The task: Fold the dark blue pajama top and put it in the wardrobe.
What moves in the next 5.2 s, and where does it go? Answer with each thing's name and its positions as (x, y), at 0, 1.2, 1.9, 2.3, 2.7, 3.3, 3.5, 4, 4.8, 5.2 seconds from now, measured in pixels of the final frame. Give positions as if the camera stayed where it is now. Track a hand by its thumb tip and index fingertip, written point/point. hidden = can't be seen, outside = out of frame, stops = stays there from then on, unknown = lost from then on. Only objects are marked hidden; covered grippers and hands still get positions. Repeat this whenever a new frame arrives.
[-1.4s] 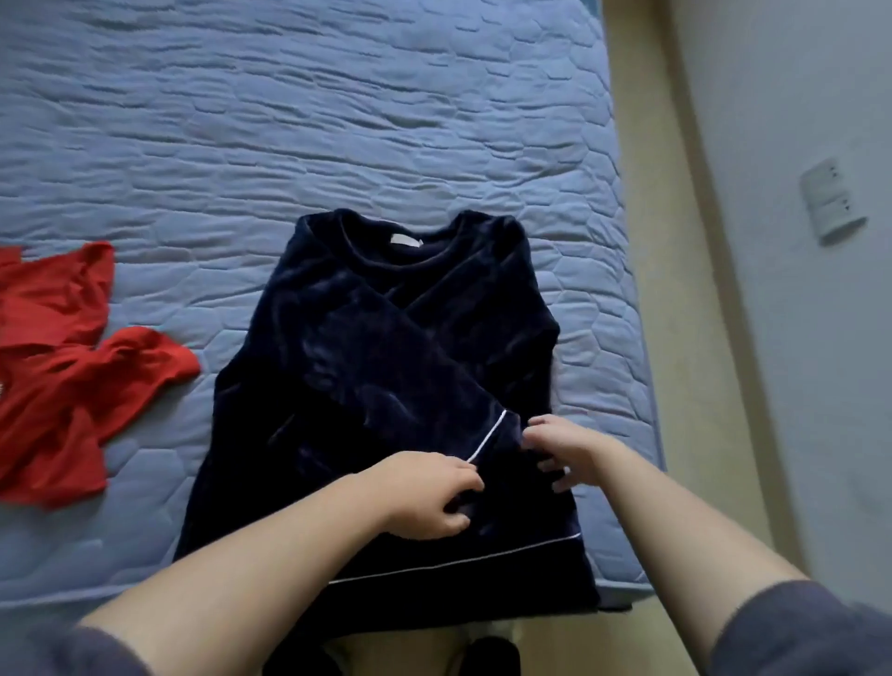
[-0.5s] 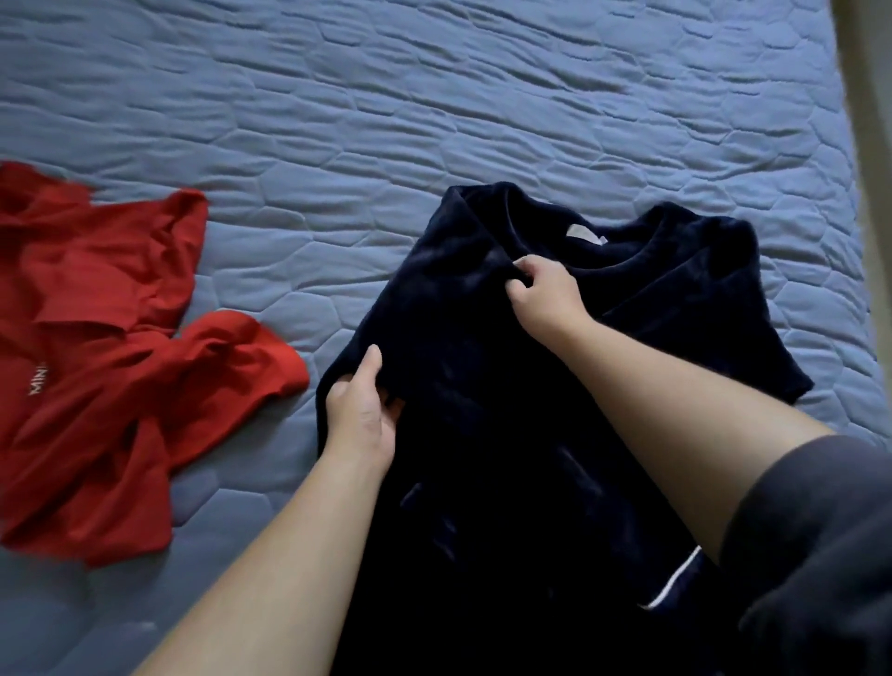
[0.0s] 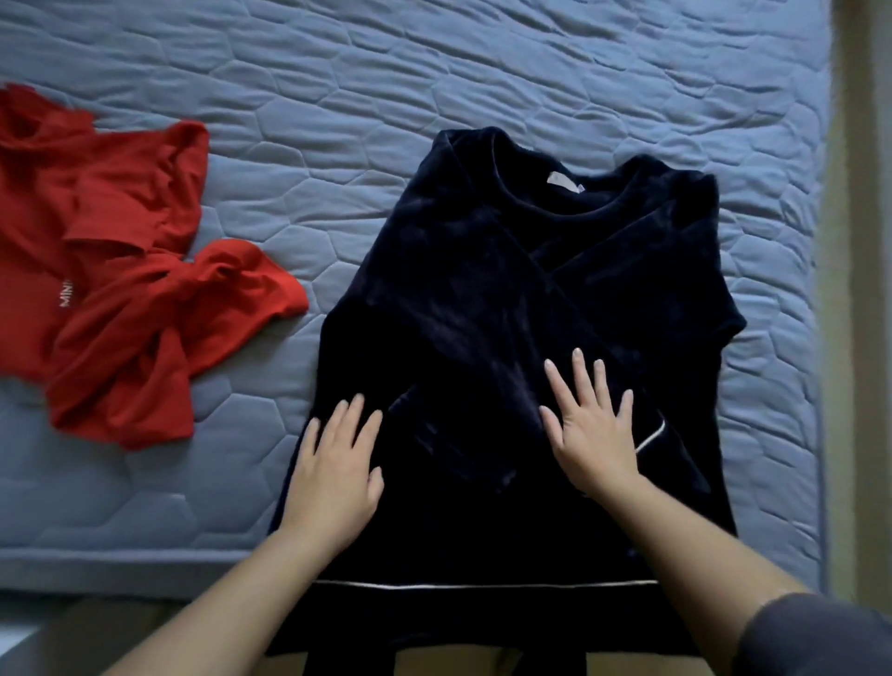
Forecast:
dark blue pajama top: (519, 383) (514, 388) (516, 381) (524, 393) (560, 495) (573, 318) (546, 307) (531, 313) stops
left hand: (374, 471)/(375, 412) (428, 461)/(413, 482) (330, 583)/(297, 571) (299, 640)/(278, 626) outside (362, 150)/(352, 157) (473, 317)/(435, 265) (508, 415)/(527, 332) (442, 261)/(420, 224) (393, 187)/(384, 182)
right hand: (542, 406)/(555, 358) (678, 488)/(697, 490) (692, 622)/(698, 614) (734, 653)/(731, 636) outside (890, 244)/(871, 238) (671, 359)/(690, 317) (568, 413)/(575, 358) (617, 273)/(630, 241) (687, 233)/(685, 221)

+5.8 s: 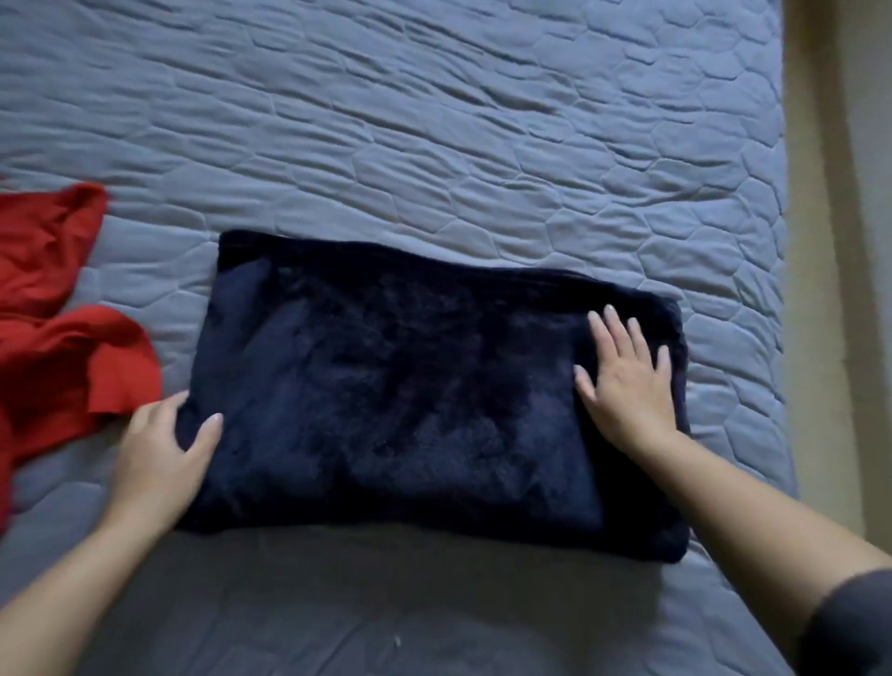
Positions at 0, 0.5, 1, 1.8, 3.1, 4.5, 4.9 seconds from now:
dark blue pajama top: (435, 394) (401, 401) (438, 403) (545, 410) (511, 498) (504, 543) (495, 526)
left hand: (213, 419)/(187, 404) (386, 496)/(385, 485) (316, 409)/(356, 409) (431, 504)/(434, 452) (368, 637)/(414, 610) (333, 665)/(354, 655) (333, 624)/(355, 637)
right hand: (576, 365)/(596, 311) (443, 309)/(474, 264) (516, 311)/(509, 310) (644, 558)/(634, 531) (635, 570)/(594, 530) (605, 404)/(622, 396) (612, 377)/(632, 355)

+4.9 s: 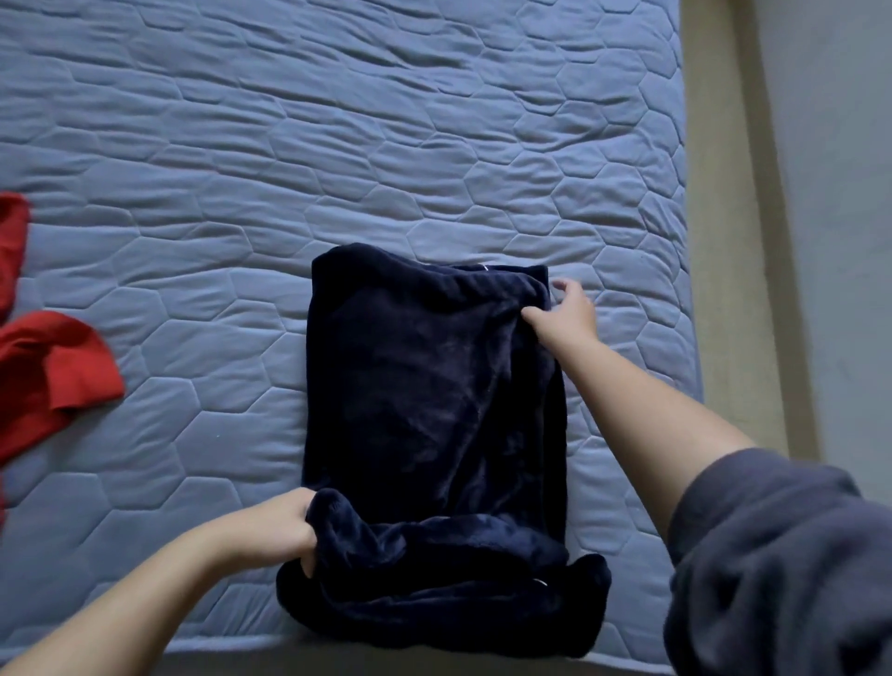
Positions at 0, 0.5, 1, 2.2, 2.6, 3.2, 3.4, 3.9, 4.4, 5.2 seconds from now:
dark blue pajama top: (438, 449) (439, 451) (458, 373) (445, 343) (450, 353) hidden hidden hidden hidden hidden
left hand: (308, 544)/(329, 552) (296, 581)/(320, 550) (320, 308)/(337, 292) (393, 308)/(362, 266) (361, 339)/(366, 356) unknown
right hand: (530, 311)/(548, 289) (495, 636)/(480, 500) (559, 331)/(539, 295) (467, 328)/(488, 285) (530, 356)/(518, 362) unknown

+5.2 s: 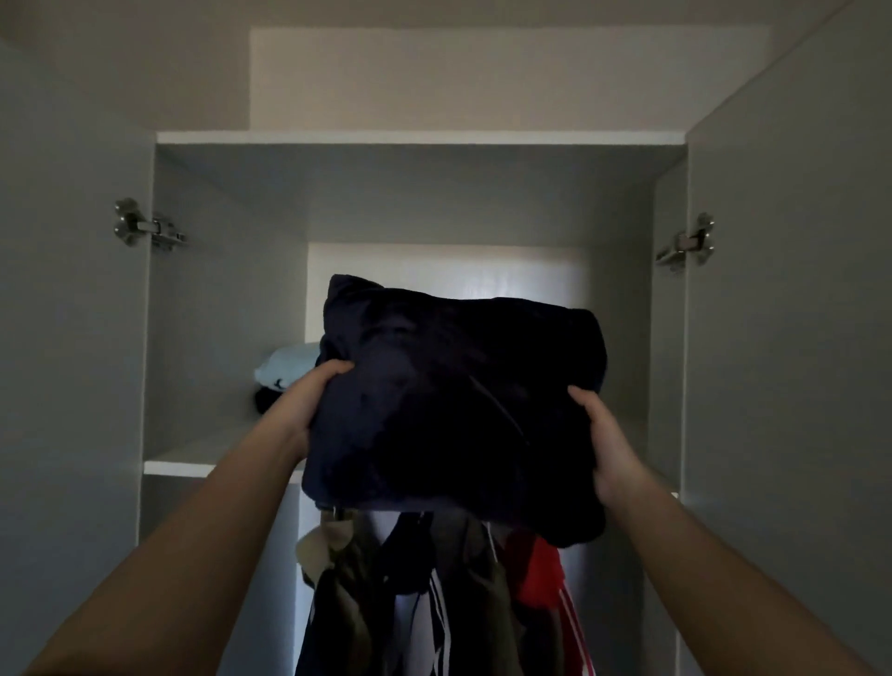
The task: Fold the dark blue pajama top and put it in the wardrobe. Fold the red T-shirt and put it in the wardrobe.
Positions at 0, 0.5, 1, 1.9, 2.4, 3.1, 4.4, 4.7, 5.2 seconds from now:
dark blue pajama top: (457, 407) (452, 324) (456, 364) (459, 375) (449, 367) (437, 379) hidden hidden hidden
left hand: (360, 369)/(373, 377) (399, 310)/(398, 309) (399, 345)/(394, 346) (439, 351)/(435, 350) (437, 345)/(432, 348) (608, 519)/(630, 510) unknown
right hand: (560, 386)/(537, 398) (508, 310)/(500, 320) (501, 370)/(522, 368) (459, 368)/(466, 357) (469, 369)/(473, 363) (680, 640)/(675, 589) unknown

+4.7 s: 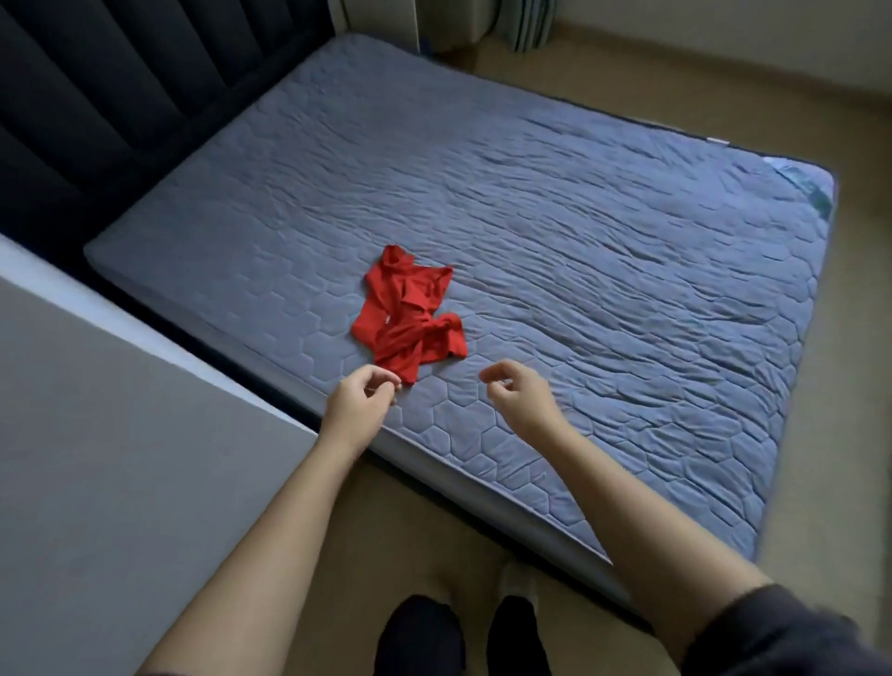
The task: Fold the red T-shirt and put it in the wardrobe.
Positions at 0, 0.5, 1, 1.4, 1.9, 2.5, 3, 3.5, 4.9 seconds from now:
red polo T-shirt: (407, 315) (403, 307) (408, 292) (529, 305) (652, 299) (634, 87) (549, 272) (554, 369) (531, 391)
left hand: (386, 391)/(401, 390) (396, 348)/(382, 331) (423, 307)/(424, 302) (445, 244)/(449, 240) (548, 211)/(546, 213) outside (559, 311)/(545, 307) (537, 440)/(532, 442) (449, 416)/(433, 395)
right hand: (492, 386)/(475, 379) (448, 350)/(447, 331) (454, 338)/(457, 340) (575, 288)/(592, 292) (820, 276)/(841, 273) (837, 91)/(810, 69) (737, 238)/(722, 235) (660, 428)/(648, 430) (594, 484)/(610, 480)

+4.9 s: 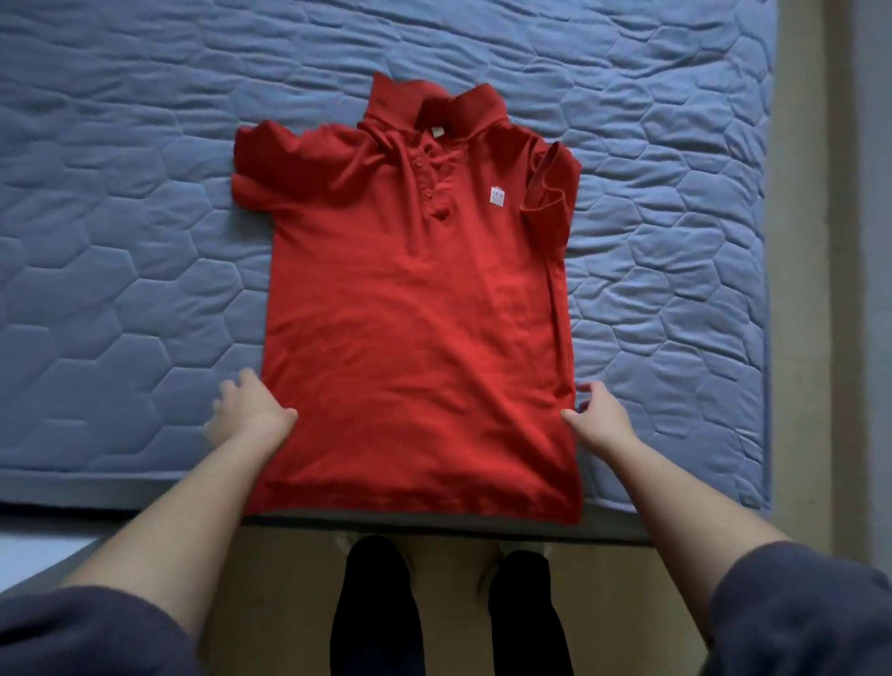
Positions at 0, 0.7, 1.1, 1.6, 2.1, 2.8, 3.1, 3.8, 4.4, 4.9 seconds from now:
red polo T-shirt: (418, 314) (430, 302) (421, 283) (420, 274) (424, 278) (436, 259) (436, 269) (432, 269) (421, 269) (384, 263)
left hand: (293, 411)/(248, 385) (365, 241)/(360, 205) (279, 185)/(244, 141) (290, 179)/(280, 175) (256, 178)/(237, 175) (358, 83)/(364, 85) (382, 114)/(374, 111) (406, 111)/(386, 87) (233, 194)/(209, 174) (241, 177)/(225, 200)
right hand: (561, 413)/(579, 392) (605, 235)/(610, 226) (537, 193)/(551, 156) (554, 201)/(568, 187) (582, 187)/(602, 184) (514, 98)/(516, 109) (497, 128)/(516, 136) (497, 129)/(512, 110) (395, 205)/(395, 169) (323, 233)/(307, 181)

